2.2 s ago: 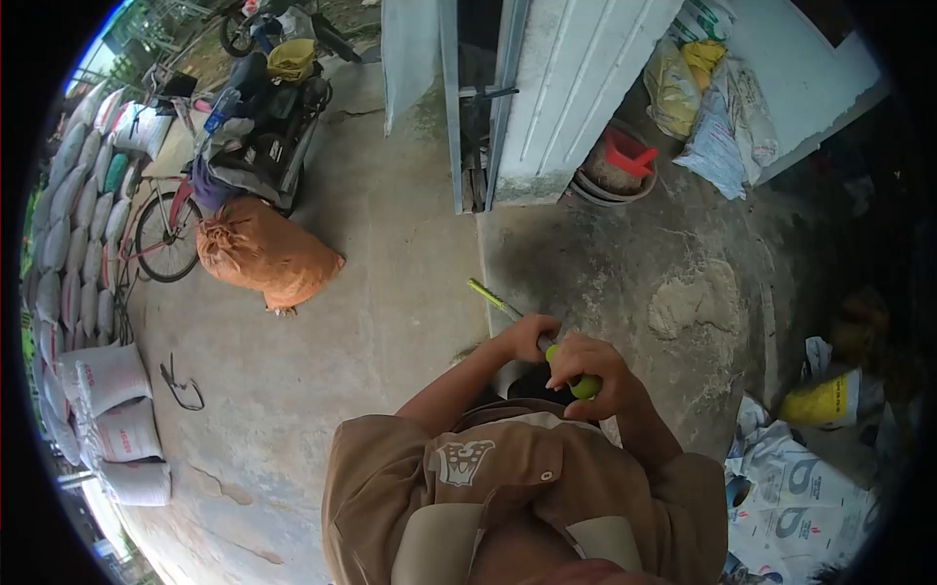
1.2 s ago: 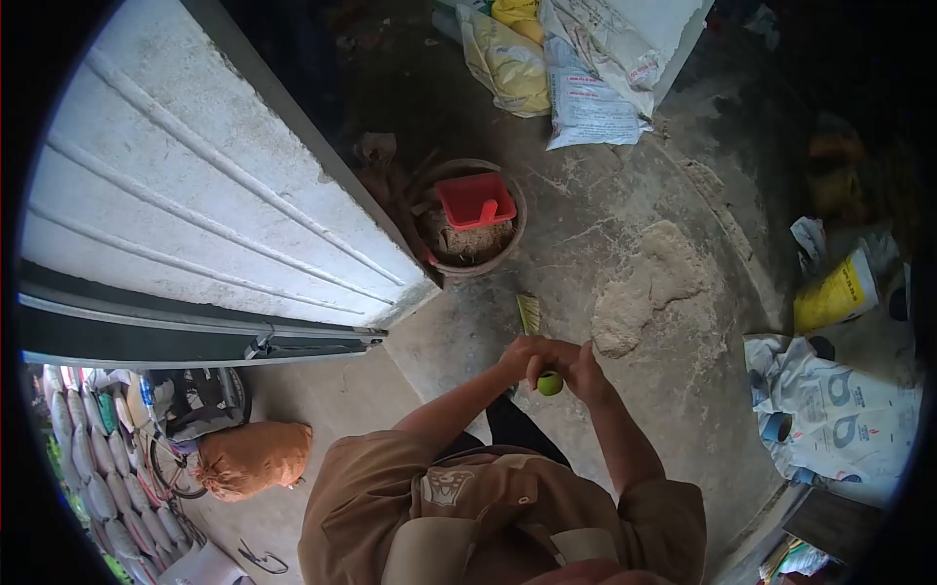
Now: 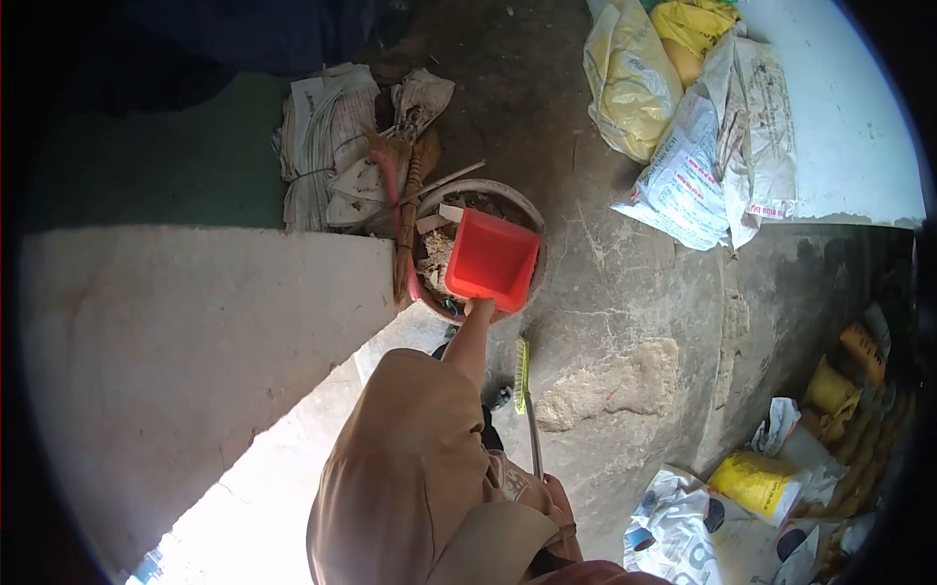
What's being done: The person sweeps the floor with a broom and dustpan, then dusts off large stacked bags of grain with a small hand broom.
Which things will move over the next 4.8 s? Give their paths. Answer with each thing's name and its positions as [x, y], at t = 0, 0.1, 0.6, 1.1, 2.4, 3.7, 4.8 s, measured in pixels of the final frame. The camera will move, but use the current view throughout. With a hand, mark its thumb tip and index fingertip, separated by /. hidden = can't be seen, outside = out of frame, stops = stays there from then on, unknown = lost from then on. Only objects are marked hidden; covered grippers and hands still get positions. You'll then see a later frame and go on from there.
green broom with metal handle: [533, 436] [543, 433] [578, 425] [502, 438] [266, 448] [257, 502] [210, 469]
red plastic dustpan: [492, 260] [495, 269] [456, 350] [391, 489] [321, 502] [332, 531] [296, 510]
left hand: [491, 298]/[483, 298] [479, 295]/[468, 293] [429, 416]/[431, 420] [398, 530]/[403, 529] [331, 537]/[333, 534] [338, 558]/[341, 555] [299, 536]/[302, 532]
right hand: [528, 477]/[528, 482] [540, 474]/[540, 479] [593, 457]/[603, 452] [533, 448]/[541, 439] [278, 457]/[277, 451] [263, 506]/[262, 502] [211, 470]/[212, 466]

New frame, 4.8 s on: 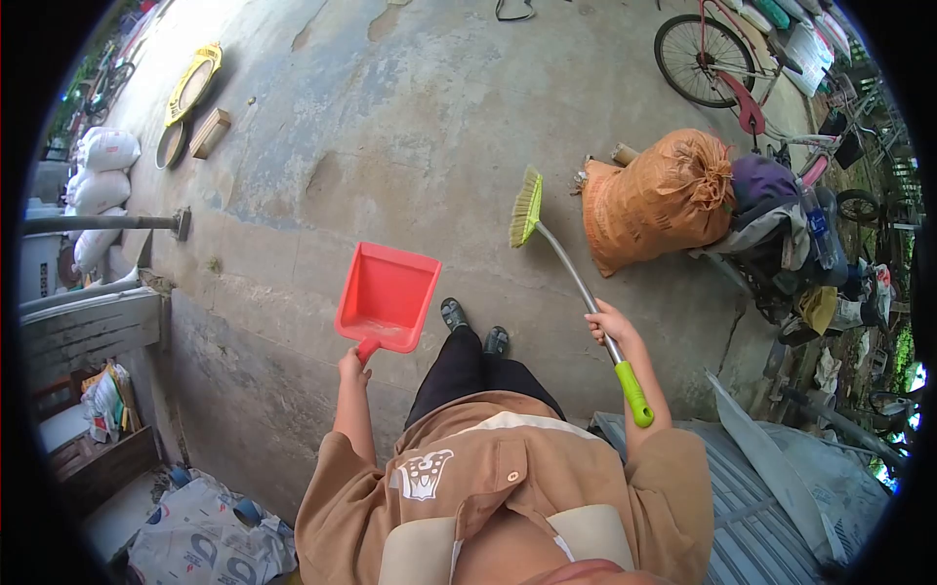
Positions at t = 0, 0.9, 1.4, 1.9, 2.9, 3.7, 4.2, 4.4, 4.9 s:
green broom with metal handle: [580, 285] [458, 172] [465, 250] [444, 130] [360, 169] [286, 254] [322, 128] [279, 141] [219, 207]
red plastic dustpan: [388, 298] [334, 294] [398, 351] [389, 349] [318, 377] [284, 355] [255, 299] [244, 285] [202, 281]
left hand: [356, 346]/[360, 346] [325, 343]/[331, 343] [409, 392]/[414, 388] [412, 398]/[417, 394] [338, 419]/[342, 416] [294, 399]/[299, 396] [256, 343]/[262, 339] [243, 328]/[248, 326] [194, 315]/[199, 314]
right hand: [586, 318]/[585, 303] [469, 193]/[472, 187] [506, 239]/[493, 244] [468, 131]/[469, 133] [385, 176]/[384, 175] [299, 255]/[303, 255] [337, 136]/[341, 135] [295, 146]/[300, 144] [223, 213]/[227, 211]

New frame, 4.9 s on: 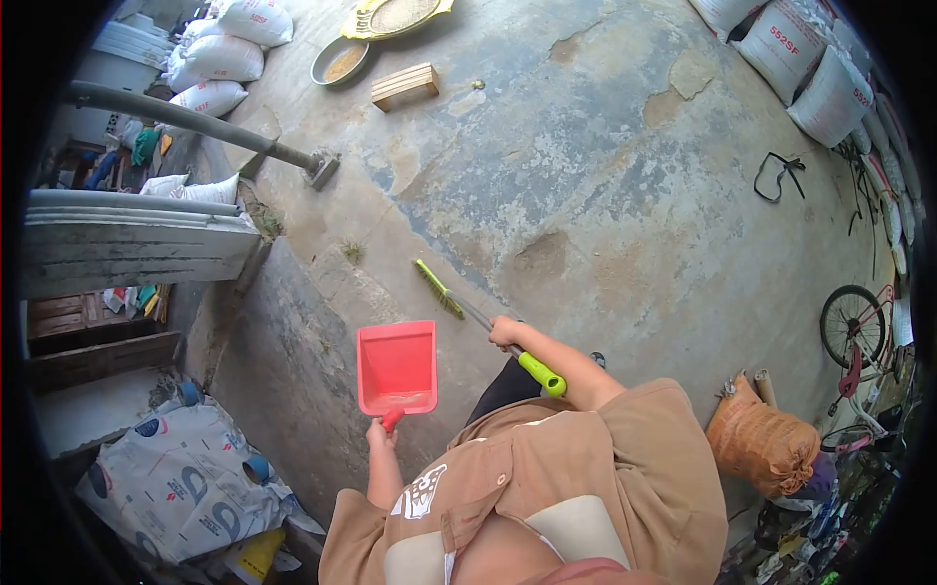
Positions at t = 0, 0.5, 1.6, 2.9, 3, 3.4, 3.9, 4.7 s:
green broom with metal handle: [482, 320] [635, 318] [653, 369] [695, 283] [709, 261] [724, 212] [697, 319] [714, 309]
red plastic dustpan: [397, 369] [424, 297] [489, 353] [574, 200] [578, 196] [598, 201] [596, 222] [615, 217]
left hand: [380, 414]/[386, 413] [390, 332]/[395, 336] [454, 385]/[458, 386] [533, 202]/[529, 207] [536, 198]/[533, 203] [563, 192]/[557, 196] [561, 216]/[556, 219] [578, 209]/[574, 213]
right hand: [491, 341]/[493, 336] [633, 346]/[634, 341] [652, 406]/[652, 389] [687, 325]/[687, 319] [706, 305]/[703, 299] [717, 221]/[716, 223] [679, 357]/[682, 349] [690, 334]/[705, 331]

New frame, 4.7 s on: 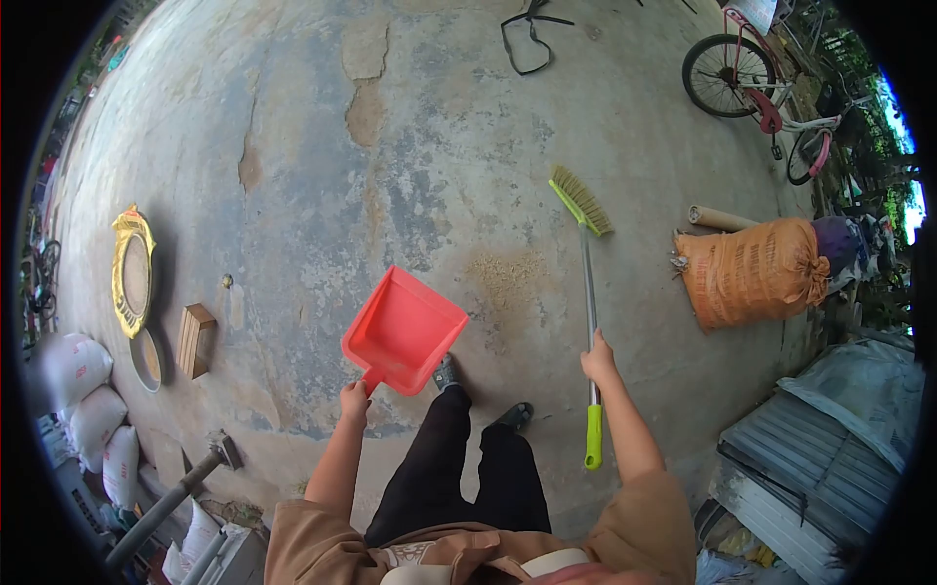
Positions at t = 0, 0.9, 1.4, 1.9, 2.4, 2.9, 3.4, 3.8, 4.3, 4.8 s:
green broom with metal handle: [590, 292] [501, 232] [600, 370] [558, 348] [608, 399] [641, 381] [670, 368] [649, 361] [642, 372] [651, 376]
red plastic dustpan: [403, 331] [377, 373] [388, 403] [438, 441] [421, 428] [442, 364] [452, 362] [493, 453] stops
left hand: [363, 380]/[366, 381] [353, 414]/[348, 412] [364, 445]/[359, 442] [403, 485]/[404, 481] [396, 462]/[395, 461] [404, 393]/[403, 392] [414, 371]/[405, 372] [631, 367]/[634, 343] [652, 386]/[645, 366] [643, 429]/[642, 405]
right hand: [587, 352]/[601, 326] [537, 287]/[542, 265] [657, 434]/[657, 412] [582, 390]/[584, 370] [644, 467]/[647, 448] [649, 448]/[654, 440] [702, 416]/[706, 412] [682, 357]/[682, 358] [630, 386]/[665, 367] [571, 354]/[575, 351]

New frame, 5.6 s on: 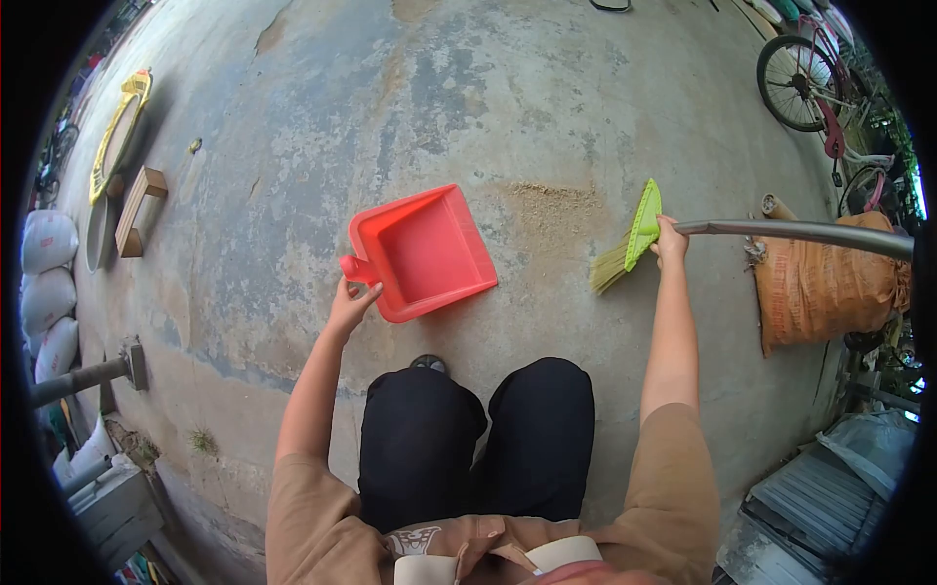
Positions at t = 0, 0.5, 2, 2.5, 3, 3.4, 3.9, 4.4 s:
green broom with metal handle: [761, 228] [678, 152] [735, 179] [678, 139] [719, 166] [700, 189] [709, 171] [611, 67]
red plastic dustpan: [420, 254] [453, 223] [406, 240] [428, 228] [409, 239] [408, 250] [397, 255] [369, 227]
left hand: [380, 284]/[355, 275] [420, 235]/[396, 208] [361, 246]/[345, 232] [385, 230]/[369, 215] [360, 241]/[347, 226] [364, 261]/[349, 244] [349, 265]/[339, 259] [337, 244]/[320, 235]
right hand: [660, 219]/[656, 217] [547, 184]/[542, 185] [621, 190]/[614, 189] [561, 201]/[557, 201] [608, 202]/[600, 201] [573, 235]/[568, 234] [581, 208]/[575, 208] [493, 153]/[489, 155]

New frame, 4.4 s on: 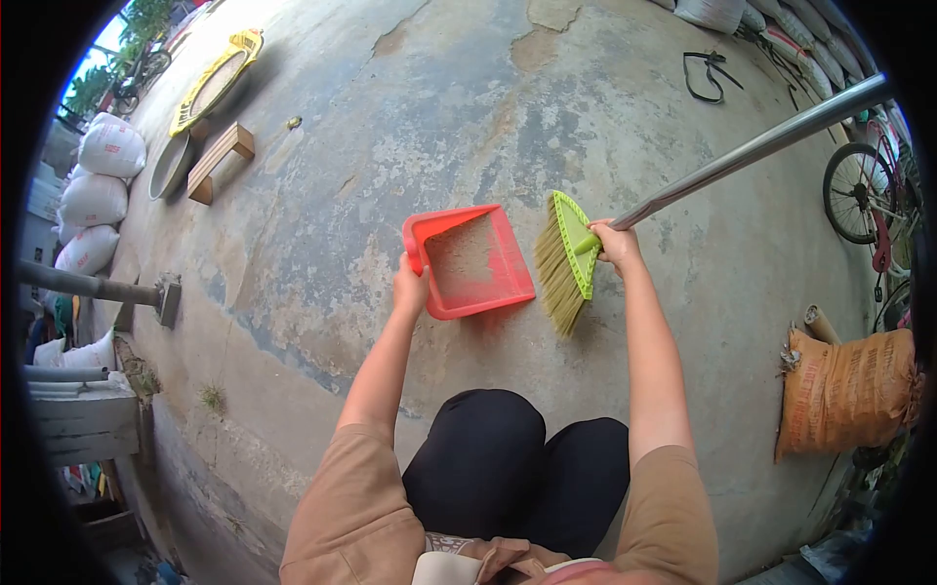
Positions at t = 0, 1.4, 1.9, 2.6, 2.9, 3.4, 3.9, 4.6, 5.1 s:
green broom with metal handle: [710, 173] [741, 229] [762, 291] [778, 283] [706, 249] [744, 260] [800, 359] hidden hidden
red plastic dustpan: [466, 260] [480, 287] [490, 319] [457, 315] [441, 302] [473, 300] [410, 261] hidden hidden
left hand: [427, 266]/[412, 252] [437, 288]/[426, 276] [446, 324]/[437, 307] [403, 322]/[399, 318] [392, 313]/[387, 308] [422, 309]/[414, 297] [331, 325]/[323, 306] unknown
right hand: [595, 226]/[589, 226] [633, 265]/[628, 264] [663, 342]/[659, 341] [683, 313]/[677, 311] [609, 301]/[604, 299] [638, 284]/[631, 282] [812, 340]/[807, 353] unknown

